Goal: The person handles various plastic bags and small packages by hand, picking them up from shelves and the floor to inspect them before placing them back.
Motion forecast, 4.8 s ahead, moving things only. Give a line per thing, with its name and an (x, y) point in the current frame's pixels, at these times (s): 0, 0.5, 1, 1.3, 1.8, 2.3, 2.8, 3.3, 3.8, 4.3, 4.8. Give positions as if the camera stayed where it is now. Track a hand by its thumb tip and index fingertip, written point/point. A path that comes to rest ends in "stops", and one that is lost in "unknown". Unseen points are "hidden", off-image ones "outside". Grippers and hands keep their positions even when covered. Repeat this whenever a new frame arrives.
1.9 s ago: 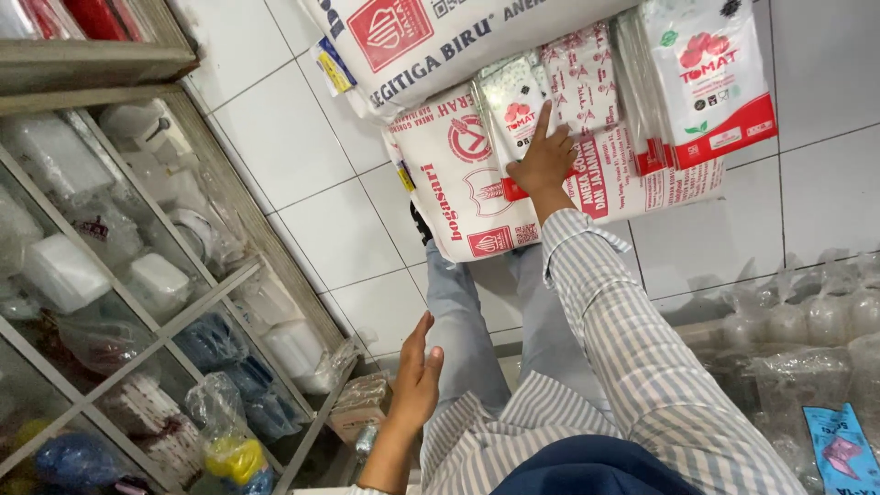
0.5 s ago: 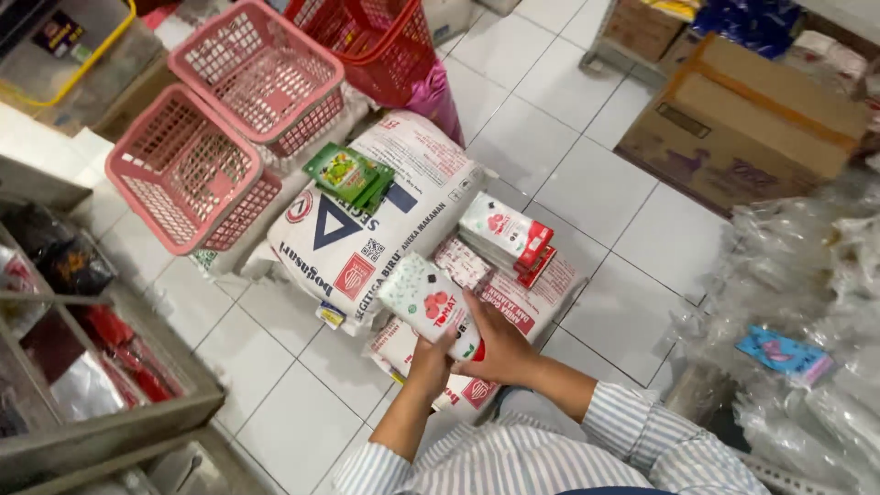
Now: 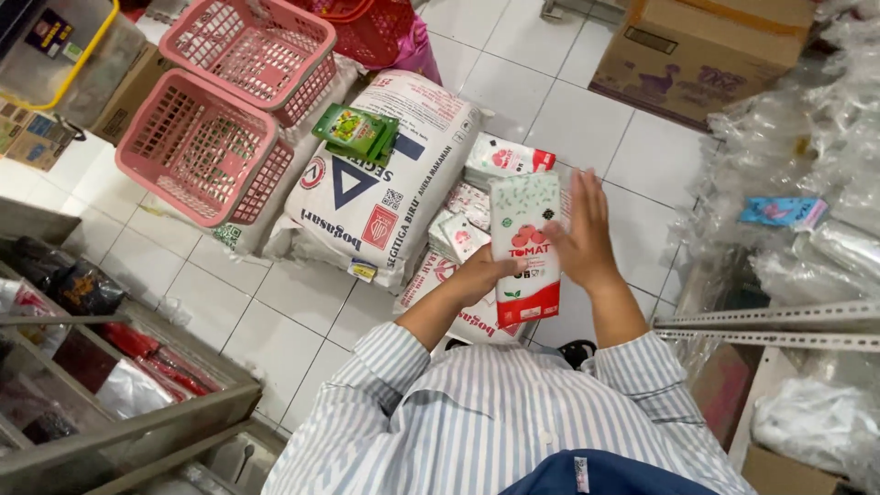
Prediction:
white and red Tomat plastic bag pack: (527, 247) (651, 287) (677, 353) (747, 447) outside outside hidden hidden hidden hidden hidden
white and red Tomat plastic bag pack: (463, 239) (463, 239) (463, 239) (463, 239) (463, 239) (463, 239) (463, 239) (463, 239) (463, 239) (463, 239) (363, 266)
left hand: (521, 260)/(532, 247) (626, 312)/(614, 246) (656, 309)/(696, 346) (746, 408)/(762, 426) outside outside outside outside/(653, 467) (421, 412)/(425, 375) (307, 379)/(309, 353) (326, 381)/(324, 368)
right hand: (541, 228)/(564, 179) (629, 318)/(641, 287) (642, 359)/(729, 338) (711, 484)/(815, 493) outside outside outside outside (556, 456)/(560, 416) (421, 360)/(422, 338) (360, 313)/(374, 288)

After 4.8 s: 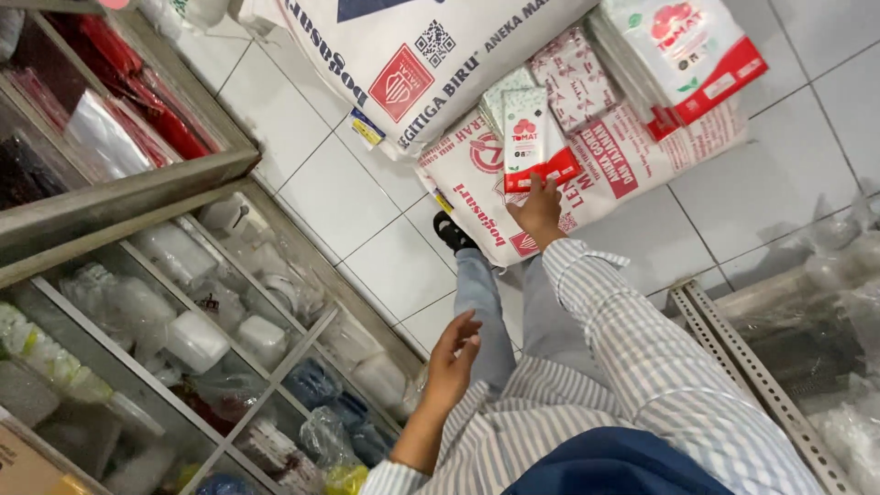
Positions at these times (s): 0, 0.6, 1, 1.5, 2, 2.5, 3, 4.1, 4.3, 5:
white and red Tomat plastic bag pack: (531, 138) (512, 124) (496, 205) (625, 243) (740, 323) (813, 473) outside outside outside outside
left hand: (477, 341)/(473, 314) (459, 299)/(456, 279) (489, 285)/(474, 252) (623, 343)/(652, 307) outside/(848, 447) outside outside outside outside outside
right hand: (508, 209)/(536, 175) (497, 156)/(511, 118) (518, 250)/(500, 208) (584, 425)/(633, 389) outside outside outside outside outside outside

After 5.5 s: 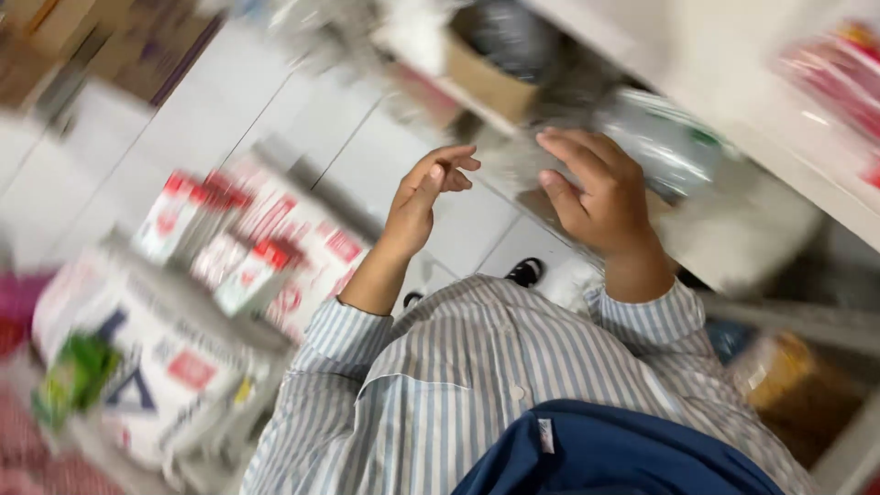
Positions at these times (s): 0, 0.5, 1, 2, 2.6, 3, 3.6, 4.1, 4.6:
small white pack with red patterned print: (217, 258) (217, 258) (217, 258) (207, 334) (199, 332) (163, 335) (196, 257) (211, 221) (305, 190)
left hand: (435, 166)/(467, 150) (244, 266)/(254, 246) (87, 422)/(89, 408) (206, 447)/(210, 451) (185, 415)/(190, 413) (139, 357)/(149, 344) (171, 298)/(184, 274) (184, 269)/(190, 213) (254, 216)/(310, 167)
right hand: (543, 170)/(543, 137) (295, 227)/(270, 216) (209, 315)/(197, 307) (204, 336)/(190, 319) (189, 332)/(180, 324) (156, 331)/(152, 317) (183, 296)/(136, 261) (224, 279)/(197, 250) (284, 240)/(279, 175)

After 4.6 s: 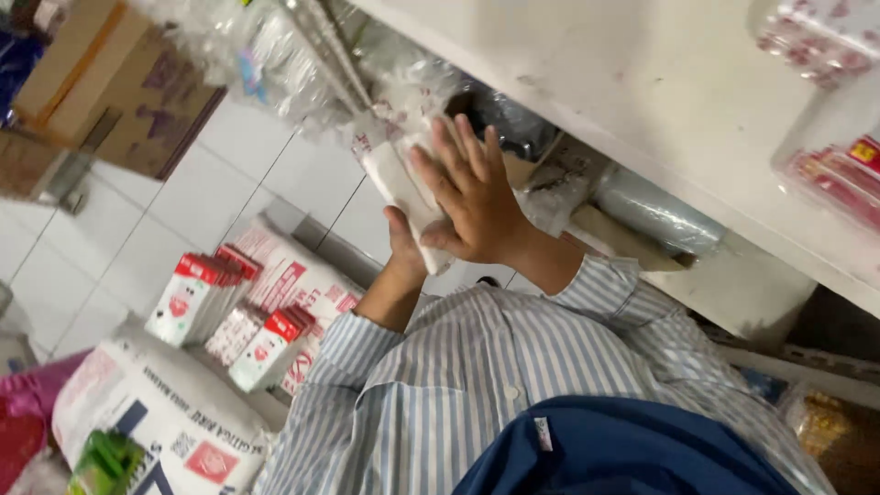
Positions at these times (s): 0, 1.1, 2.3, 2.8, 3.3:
small white pack with red patterned print: (408, 190) outside hidden hidden hidden
left hand: (379, 210)/(432, 153) outside (489, 133)/(468, 89) (238, 323)/(207, 313) outside
right hand: (422, 236)/(419, 152) (763, 108)/(802, 62) (541, 160)/(537, 158) (337, 263)/(336, 265) (287, 372)/(279, 370)

